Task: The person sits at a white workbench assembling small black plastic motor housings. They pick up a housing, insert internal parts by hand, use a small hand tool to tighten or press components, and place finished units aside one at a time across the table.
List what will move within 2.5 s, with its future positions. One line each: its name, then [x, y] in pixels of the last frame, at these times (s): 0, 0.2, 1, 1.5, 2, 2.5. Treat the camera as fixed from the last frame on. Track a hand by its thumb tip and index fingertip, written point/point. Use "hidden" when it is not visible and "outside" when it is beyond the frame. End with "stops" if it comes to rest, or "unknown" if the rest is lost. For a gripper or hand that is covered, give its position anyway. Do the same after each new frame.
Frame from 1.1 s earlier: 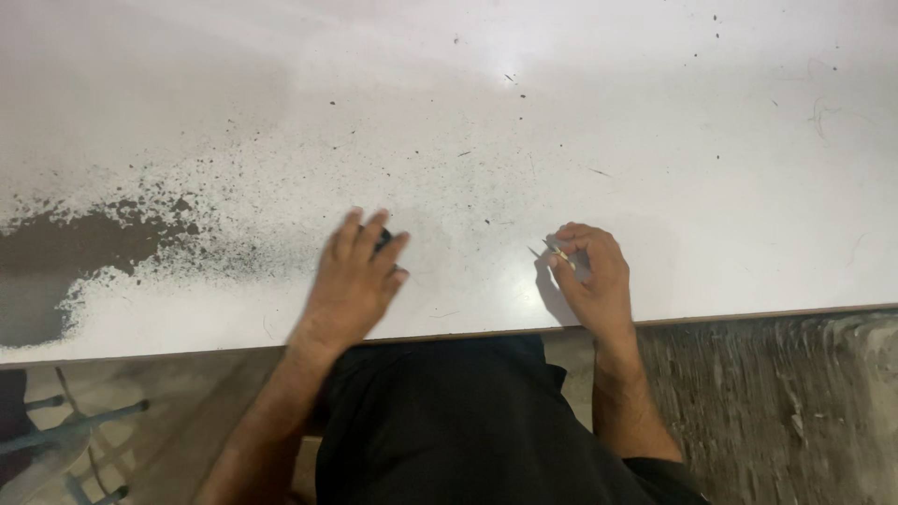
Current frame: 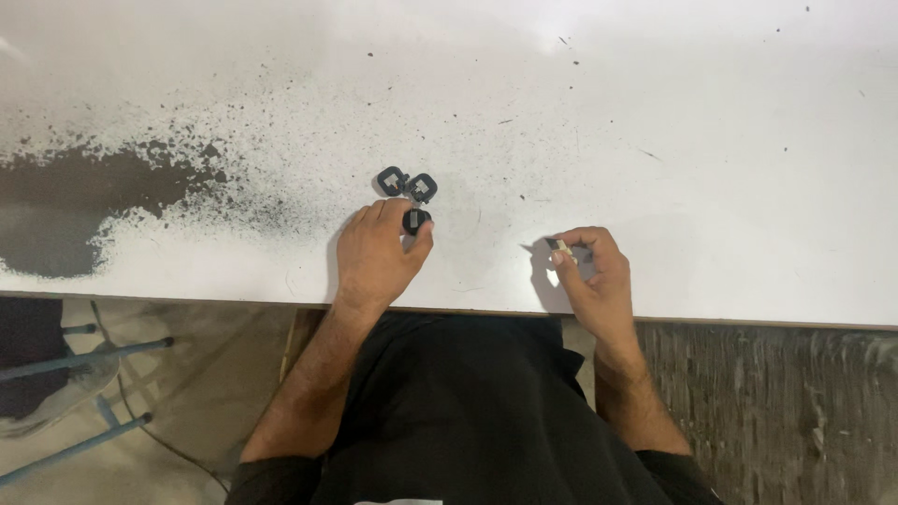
black plastic motor housing: [415, 220] [414, 247] [475, 249] [483, 266] stops
small metal rotor with shaft: [558, 247] [561, 244] [507, 258] [474, 267] stops
left hand: [429, 229]/[411, 211] [417, 250]/[415, 226] [474, 249]/[462, 243] [477, 335]/[485, 318] [464, 284]/[474, 263] [468, 289]/[464, 274]
right hand: [554, 252]/[560, 242] [560, 254]/[573, 237] [473, 277]/[480, 246] [475, 285]/[496, 256] [482, 285]/[502, 267] [493, 290]/[505, 260]

